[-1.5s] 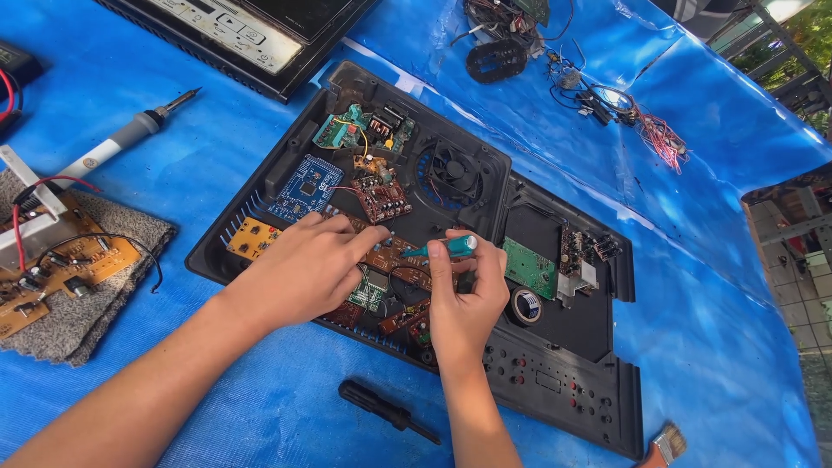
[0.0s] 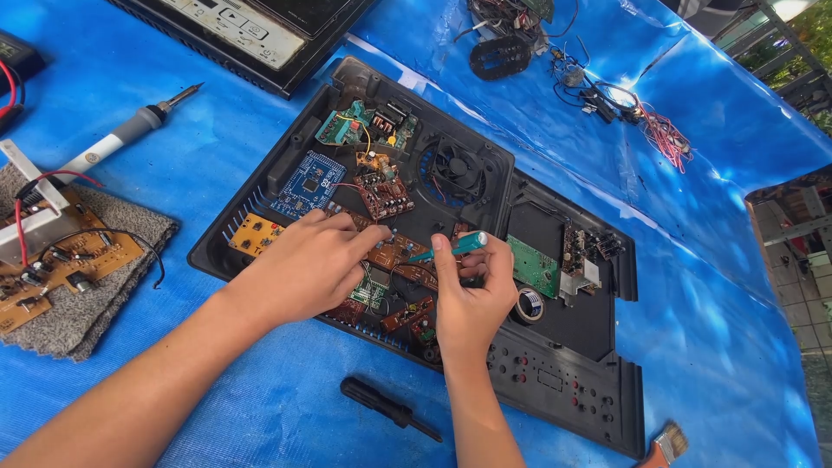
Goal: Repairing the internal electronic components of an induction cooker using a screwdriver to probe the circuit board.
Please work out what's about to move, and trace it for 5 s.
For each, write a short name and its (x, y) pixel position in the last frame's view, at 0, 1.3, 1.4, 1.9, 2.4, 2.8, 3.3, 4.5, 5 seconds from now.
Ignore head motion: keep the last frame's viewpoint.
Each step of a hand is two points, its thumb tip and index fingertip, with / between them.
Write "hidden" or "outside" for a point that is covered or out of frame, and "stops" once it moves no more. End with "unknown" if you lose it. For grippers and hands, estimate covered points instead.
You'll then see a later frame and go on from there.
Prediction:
right hand: (443, 242)/(465, 239) (437, 240)/(458, 235) (436, 240)/(459, 235) (432, 244)/(452, 230) (431, 246)/(446, 235) (438, 247)/(450, 230) stops

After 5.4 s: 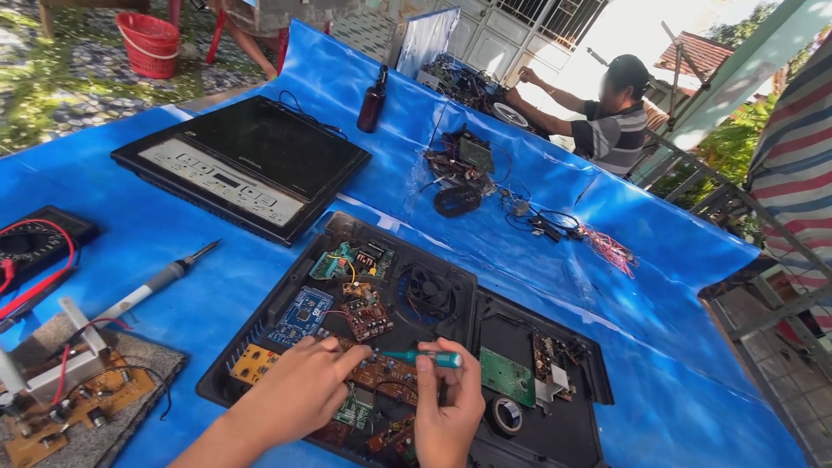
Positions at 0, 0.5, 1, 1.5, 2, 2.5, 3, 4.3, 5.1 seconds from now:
teal tester screwdriver: (419, 358) (425, 343) (419, 349) (383, 360) stops
left hand: (343, 382)/(369, 348) (344, 382)/(364, 353) (322, 350)/(346, 318) (316, 347)/(336, 313) (317, 355)/(335, 316) (319, 354)/(333, 318) (320, 358)/(334, 319) (320, 361)/(332, 341) (318, 362)/(333, 347)
right hand: (425, 363)/(440, 339) (429, 365)/(441, 338) (425, 366)/(432, 343) (387, 372)/(386, 348) (382, 374)/(383, 358) (383, 373)/(380, 353) (376, 377)/(377, 360) (385, 371)/(386, 357) (386, 370)/(383, 357)

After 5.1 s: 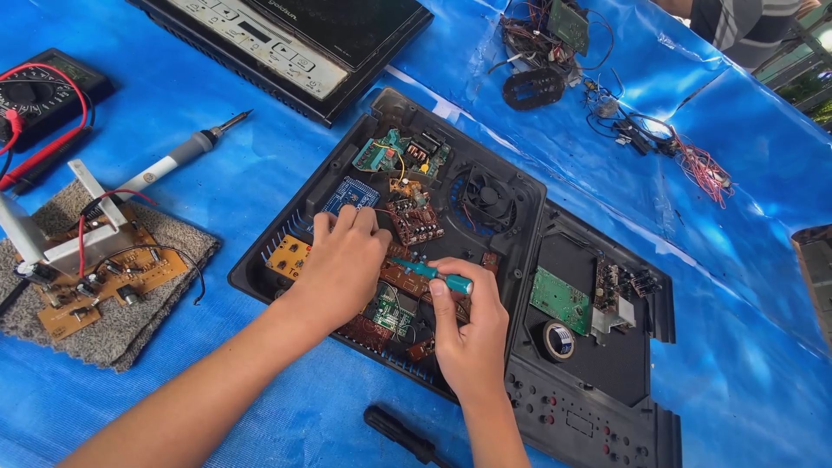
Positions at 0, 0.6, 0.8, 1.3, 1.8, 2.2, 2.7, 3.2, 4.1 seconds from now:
left hand: (359, 260)/(376, 246) (358, 254)/(382, 245) (362, 250)/(380, 245) (358, 252)/(372, 250) (354, 254)/(368, 252) (352, 256)/(369, 253) (357, 253)/(370, 253) (373, 253)/(369, 260) (373, 267)/(372, 268)

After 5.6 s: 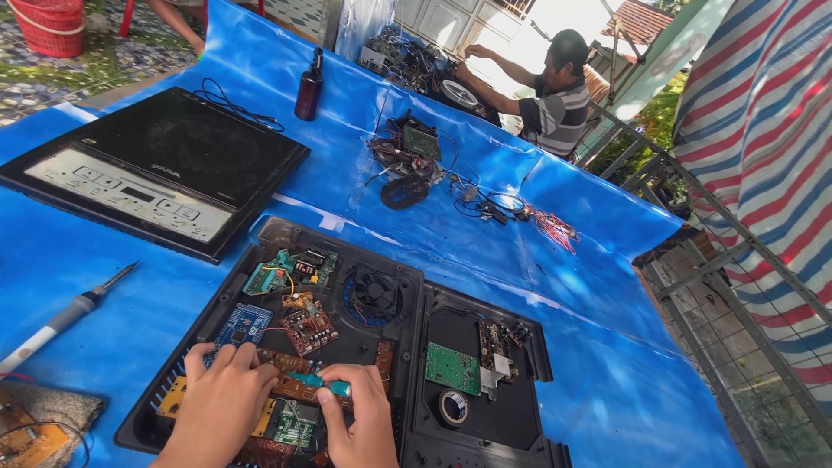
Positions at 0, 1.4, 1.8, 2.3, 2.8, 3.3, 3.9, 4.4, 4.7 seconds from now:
teal tester screwdriver: (317, 382) (364, 357) (386, 350) (401, 350) (410, 352) (410, 361) (393, 366) stops
left hand: (270, 383)/(265, 386) (268, 385)/(264, 388) (265, 385)/(264, 388) (281, 367)/(267, 374) (281, 371)/(258, 381) (272, 399)/(296, 377) stops
right hand: (322, 386)/(319, 376) (373, 368)/(376, 345) (397, 361)/(393, 349) (415, 356)/(413, 347) (423, 353)/(424, 349) (420, 355)/(425, 337) (395, 365)/(408, 342) (409, 360)/(407, 346) (403, 363)/(400, 355)

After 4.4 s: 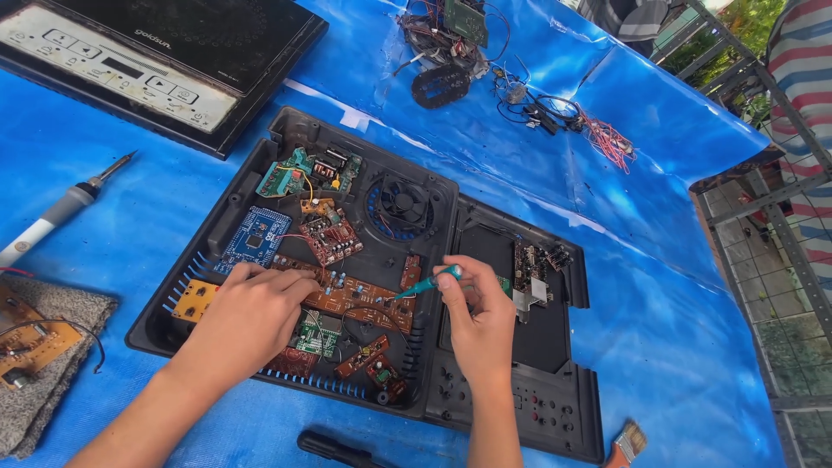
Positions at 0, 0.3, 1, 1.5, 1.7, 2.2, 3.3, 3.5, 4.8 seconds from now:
teal tester screwdriver: (428, 283) (425, 285) (428, 287) (423, 291) (422, 290) (420, 291) (421, 299) (418, 300) (404, 307)
right hand: (445, 278)/(442, 262) (438, 280)/(435, 271) (440, 283)/(440, 272) (432, 282)/(434, 270) (433, 283)/(433, 268) (430, 287)/(425, 270) (410, 302)/(423, 299) (409, 301)/(415, 293) (398, 314)/(401, 303)

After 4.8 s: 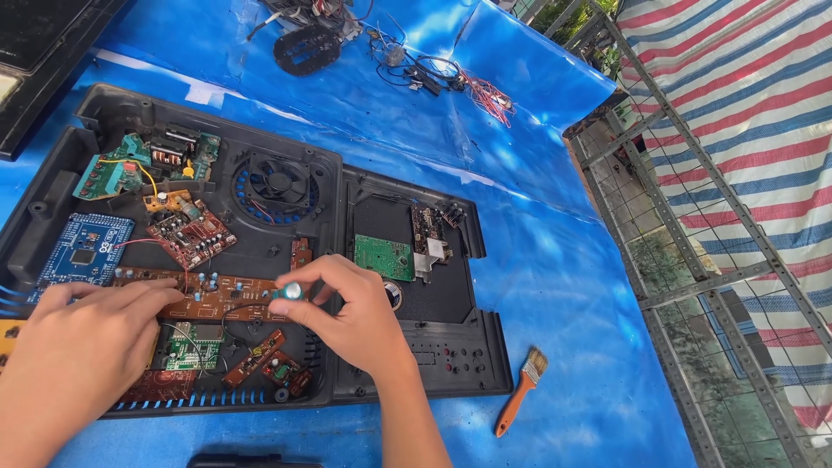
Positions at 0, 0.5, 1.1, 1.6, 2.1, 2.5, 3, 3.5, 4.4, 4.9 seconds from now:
teal tester screwdriver: (283, 294) (289, 288) (292, 286) (294, 280) (304, 280) (316, 275) (314, 279) (313, 280) (306, 285) (304, 284)
right hand: (277, 303)/(279, 290) (283, 299)/(279, 283) (290, 294)/(279, 275) (295, 282)/(289, 265) (309, 277)/(306, 263) (320, 267)/(323, 259) (316, 271)/(320, 263) (309, 271)/(312, 261) (301, 278)/(298, 270) (300, 281)/(291, 266)

